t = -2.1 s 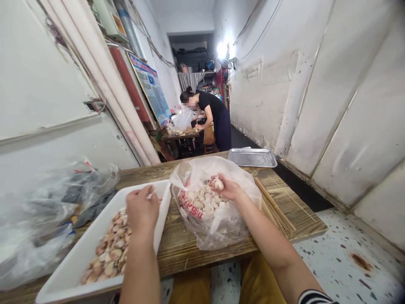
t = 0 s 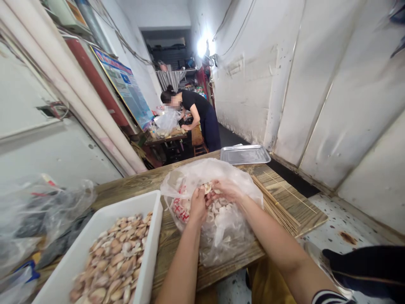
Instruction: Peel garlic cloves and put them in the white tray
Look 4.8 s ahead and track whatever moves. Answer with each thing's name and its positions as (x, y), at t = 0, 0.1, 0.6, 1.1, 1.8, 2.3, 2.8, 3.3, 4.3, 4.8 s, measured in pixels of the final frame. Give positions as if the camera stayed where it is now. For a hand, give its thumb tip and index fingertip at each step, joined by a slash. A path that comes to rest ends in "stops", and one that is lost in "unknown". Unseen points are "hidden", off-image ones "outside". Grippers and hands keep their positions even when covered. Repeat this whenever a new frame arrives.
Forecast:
garlic bulb: hidden hidden hidden hidden hidden hidden (217, 181) (212, 187) (210, 189) (207, 190)
right hand: (209, 184)/(211, 187) (208, 189)/(210, 188) (206, 191)/(210, 192) (211, 185)/(214, 186) (210, 195)/(202, 184) (215, 182)/(212, 179) (215, 179)/(214, 182) (215, 177)/(211, 185) (211, 181)/(210, 192) (215, 180)/(212, 187)

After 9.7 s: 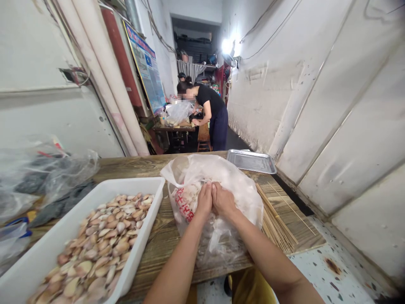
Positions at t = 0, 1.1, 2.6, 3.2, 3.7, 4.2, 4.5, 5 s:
left hand: (209, 184)/(215, 188) (215, 186)/(214, 182) (213, 186)/(213, 180) (209, 186)/(212, 194) (207, 181)/(209, 185) (210, 184)/(210, 184) (211, 184)/(211, 186) (213, 184)/(219, 189)
right hand: (212, 186)/(211, 187) (216, 183)/(217, 179) (216, 187)/(213, 178) (213, 191)/(212, 185) (216, 182)/(213, 184) (216, 183)/(215, 189) (215, 184)/(212, 181) (215, 183)/(214, 173)

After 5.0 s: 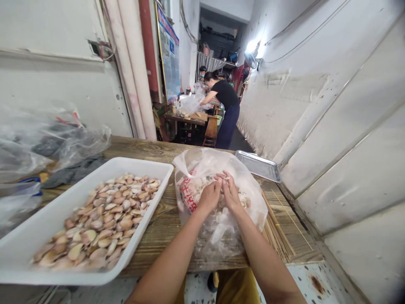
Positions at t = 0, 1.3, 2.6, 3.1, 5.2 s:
left hand: (221, 180)/(225, 187) (223, 180)/(222, 186) (217, 179)/(218, 180) (221, 184)/(220, 192) (225, 187)/(225, 183)
right hand: (224, 180)/(223, 170) (229, 179)/(224, 174) (222, 180)/(221, 182) (221, 190)/(221, 187) (226, 180)/(223, 178)

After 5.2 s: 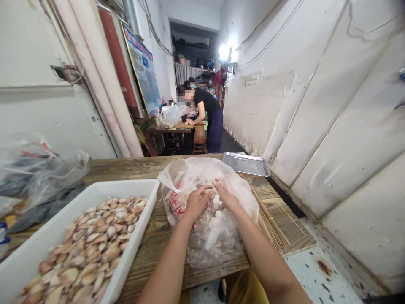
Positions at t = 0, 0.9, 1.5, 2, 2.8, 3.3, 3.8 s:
garlic bulb: (211, 190) (208, 189) (213, 188) (209, 190) (209, 194) (204, 195) (205, 195)
left hand: (213, 192)/(214, 188) (208, 189)/(208, 194) (207, 188)/(208, 195) (207, 188)/(209, 190) (206, 189)/(210, 196) (200, 183)/(209, 190) (204, 186)/(208, 189)
right hand: (214, 184)/(212, 183) (209, 190)/(206, 192) (218, 182)/(213, 190) (210, 186)/(210, 194) (213, 187)/(210, 197) (217, 183)/(215, 185) (215, 187)/(210, 178)

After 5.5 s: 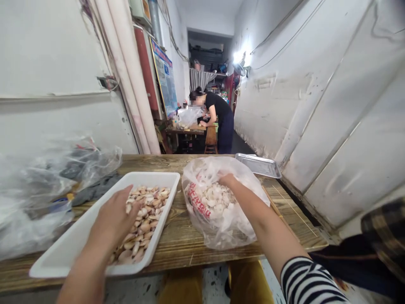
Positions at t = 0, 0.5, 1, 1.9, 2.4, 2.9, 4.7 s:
garlic bulb: hidden hidden (223, 170) (224, 183) (222, 182) (225, 182) (224, 185)

